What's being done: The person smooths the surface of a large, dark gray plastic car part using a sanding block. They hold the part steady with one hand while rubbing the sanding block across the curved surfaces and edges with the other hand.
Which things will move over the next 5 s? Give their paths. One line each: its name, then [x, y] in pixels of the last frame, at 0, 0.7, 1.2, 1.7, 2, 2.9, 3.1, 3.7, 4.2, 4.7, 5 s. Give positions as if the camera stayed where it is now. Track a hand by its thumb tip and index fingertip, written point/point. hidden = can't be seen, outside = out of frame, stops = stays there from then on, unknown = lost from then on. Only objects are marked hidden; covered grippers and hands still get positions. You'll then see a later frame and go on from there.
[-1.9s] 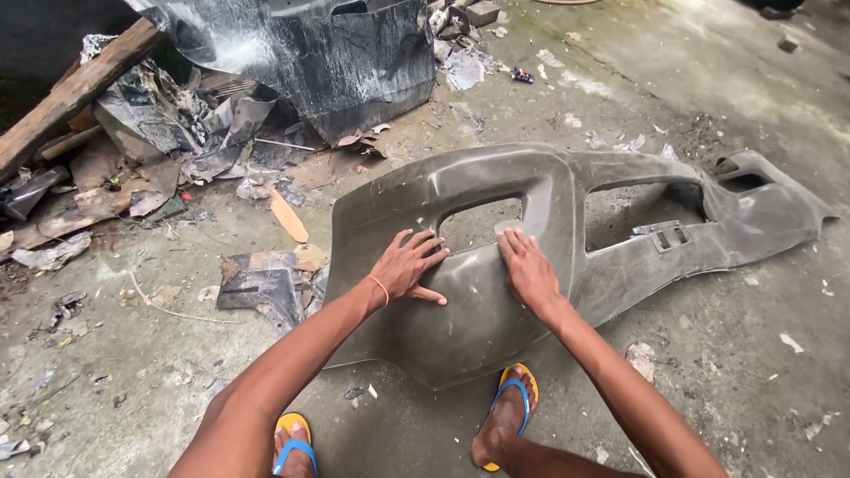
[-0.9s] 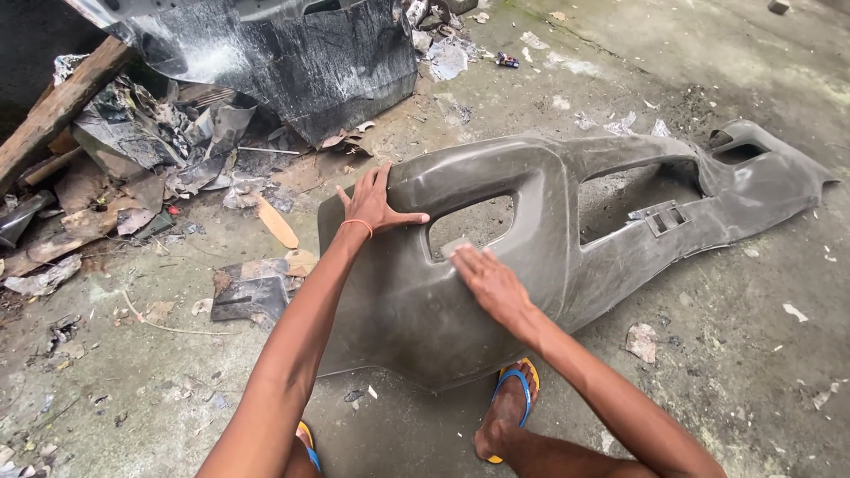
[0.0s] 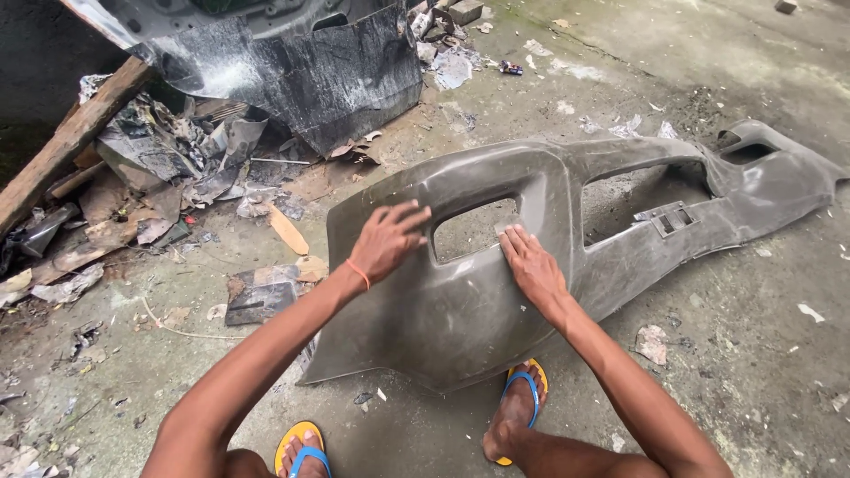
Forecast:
dark gray plastic car bumper: [567, 244] [560, 239] [560, 233] [552, 226] [556, 228] [557, 230] [539, 219] [500, 199] [499, 199] [520, 223] [529, 237]
small gray sanding pad: [507, 231] [573, 235] [515, 291] [527, 213] [473, 273] [526, 260] [569, 227] [531, 243] [504, 268] [462, 240] [549, 214]
left hand: [425, 243]/[416, 242] [452, 308]/[454, 243] [450, 305]/[442, 243] [447, 298]/[437, 238] [447, 299]/[439, 241] [456, 274]/[432, 250] [440, 249]/[410, 239] [402, 219]/[378, 218] [403, 219]/[377, 218] [422, 245]/[397, 239] [433, 270]/[408, 254]
right hand: [515, 256]/[501, 237] [582, 272]/[569, 234] [532, 334]/[504, 295] [536, 246]/[517, 215] [494, 302]/[466, 278] [544, 301]/[521, 264] [573, 260]/[563, 222] [540, 279]/[523, 244] [521, 298]/[495, 275] [486, 275]/[454, 252] [558, 247]/[542, 215]

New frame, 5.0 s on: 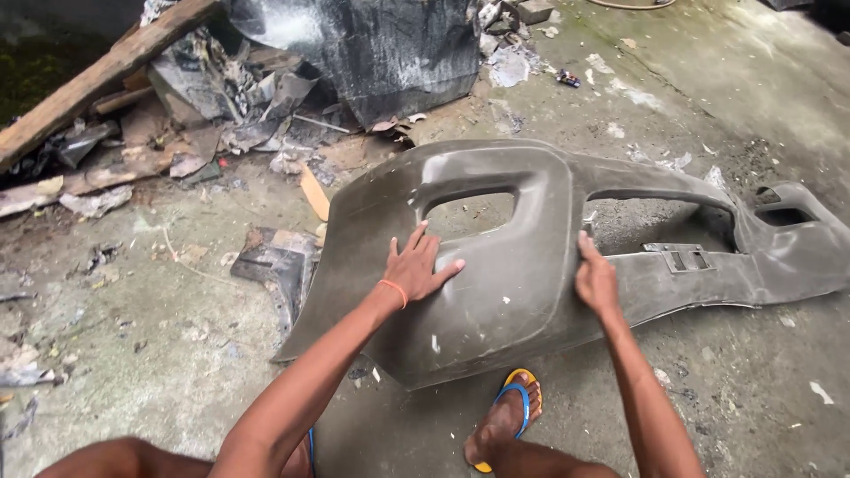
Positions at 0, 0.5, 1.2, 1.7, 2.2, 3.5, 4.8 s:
dark gray plastic car bumper: [567, 252] [563, 254] [552, 232] [557, 240] [554, 244] [552, 232] [562, 248]
small gray sanding pad: [586, 234] [467, 248] [462, 261] [562, 224] [514, 199] [492, 227] [460, 238]
left hand: [462, 265]/[438, 243] [442, 294]/[436, 240] [432, 277]/[424, 224] [410, 263]/[429, 236] [405, 296]/[423, 233] [411, 274]/[418, 224] [431, 213]/[415, 143]
right hand: [588, 269]/[579, 233] [497, 285]/[458, 252] [480, 305]/[448, 278] [560, 251]/[555, 222] [531, 232]/[509, 202] [503, 261]/[484, 229] [469, 270]/[453, 250]

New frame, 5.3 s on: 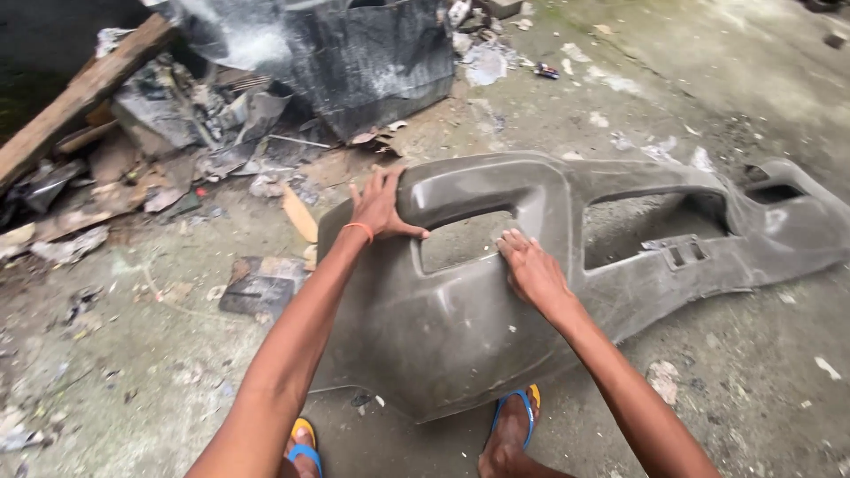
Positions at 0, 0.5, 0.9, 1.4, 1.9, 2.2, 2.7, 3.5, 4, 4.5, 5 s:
dark gray plastic car bumper: [568, 268] [563, 270] [561, 272] [549, 248] stops
small gray sanding pad: [507, 235] [435, 260] [431, 269] [394, 351] [444, 305] [420, 329] [417, 329] [409, 327] [466, 266] [489, 240] [448, 251]
left hand: [423, 237]/[404, 166] [421, 238]/[401, 169] [415, 239]/[405, 171] [442, 289]/[436, 239] [440, 240]/[429, 244] [430, 258]/[426, 242] [432, 261]/[426, 243] [432, 260]/[425, 247] [425, 249]/[423, 249] [419, 246]/[427, 243] [417, 241]/[424, 238]
right hand: [520, 271]/[500, 244] [446, 284]/[430, 271] [431, 309]/[418, 282] [413, 389]/[388, 368] [463, 341]/[441, 311] [447, 367]/[423, 339] [443, 361]/[418, 339] [437, 358]/[409, 337] [479, 303]/[459, 275] [511, 281]/[479, 243] [479, 280]/[443, 256]

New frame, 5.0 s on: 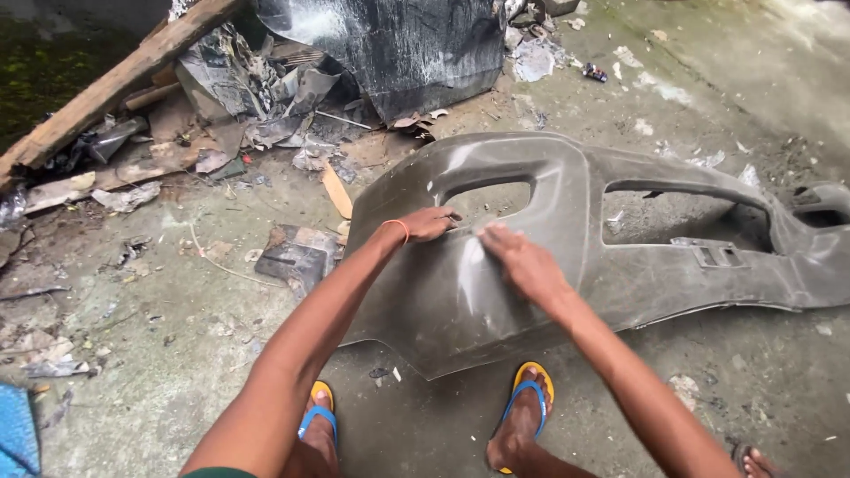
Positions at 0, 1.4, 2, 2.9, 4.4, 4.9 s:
dark gray plastic car bumper: [587, 243] [590, 230] [577, 216] [577, 222] [583, 228] [582, 230]
small gray sanding pad: [487, 232] [587, 257] [579, 256] [567, 301] [509, 311] [501, 267]
left hand: [456, 221]/[462, 219] [482, 266]/[468, 216] [471, 244]/[454, 206] [470, 250]/[454, 211] [475, 257]/[458, 219] [459, 273]/[459, 215]
right hand: [515, 263]/[483, 236] [591, 297]/[579, 257] [578, 303]/[572, 256] [560, 338]/[558, 300] [534, 342]/[499, 320] [536, 301]/[494, 274]

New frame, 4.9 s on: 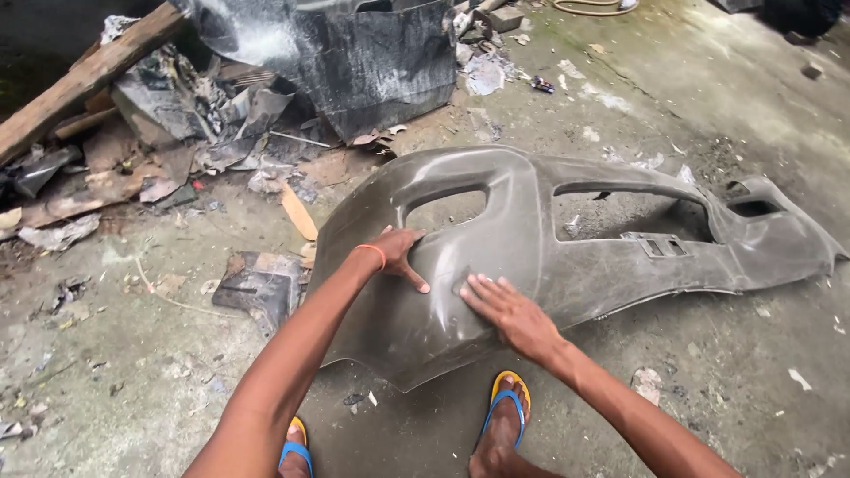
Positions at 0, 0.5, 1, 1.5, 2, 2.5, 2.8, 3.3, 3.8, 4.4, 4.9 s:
dark gray plastic car bumper: [542, 242] [546, 250] [552, 254] [551, 257] [552, 251] stops
small gray sanding pad: [467, 284] [456, 266] [460, 248] [449, 240] [473, 227] [457, 268] [513, 246] [510, 252] [477, 273] [444, 285] [429, 293]
left hand: [427, 294]/[423, 234] [433, 302]/[428, 241] [434, 308]/[427, 249] [435, 309]/[430, 248] [436, 306]/[430, 243] [433, 308]/[431, 239] [434, 308]/[431, 243] [418, 312]/[427, 240] stops
right hand: [504, 315]/[461, 291] [498, 299]/[454, 272] [488, 288]/[454, 256] [484, 271]/[448, 249] [499, 252]/[472, 235] [487, 307]/[455, 275] [521, 279]/[504, 247] [524, 294]/[502, 257] [502, 314]/[472, 279] [464, 318]/[435, 294] [449, 329]/[422, 305]

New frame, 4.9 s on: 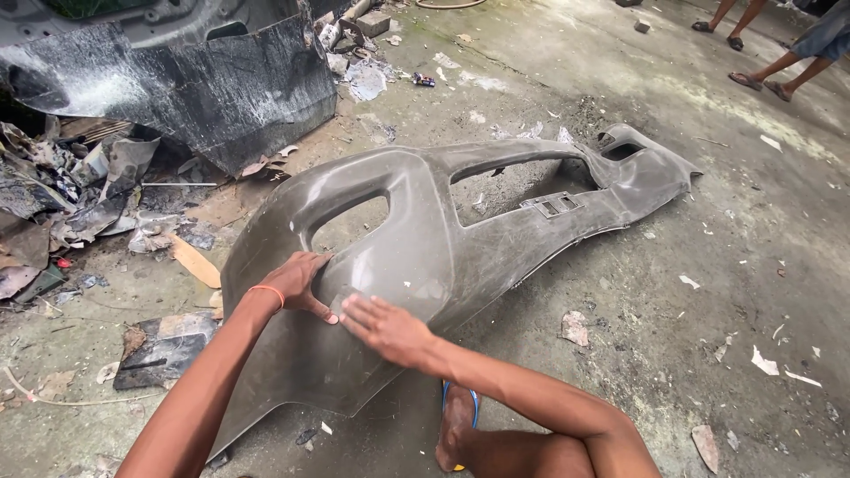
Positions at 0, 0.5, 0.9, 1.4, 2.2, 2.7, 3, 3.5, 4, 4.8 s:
small gray sanding pad: [345, 304] [393, 250] [397, 240] [382, 248] [411, 207] [385, 224] [383, 228] [395, 217] [386, 223] [466, 221]
left hand: [336, 325]/[329, 256] [336, 332]/[329, 255] [337, 330]/[330, 257] [338, 328]/[330, 257] [341, 331]/[329, 260] [339, 327]/[331, 262] [339, 324]/[325, 261] [343, 326]/[331, 268] [343, 327]/[325, 261] [346, 312]/[317, 259]
right hand: [374, 332]/[342, 317] [415, 281]/[388, 258] [413, 268]/[387, 250] [398, 266]/[376, 252] [427, 226]/[406, 210] [404, 237]/[382, 233] [396, 238]/[376, 232] [411, 233]/[393, 224] [418, 245]/[391, 230] [480, 248]/[464, 220]

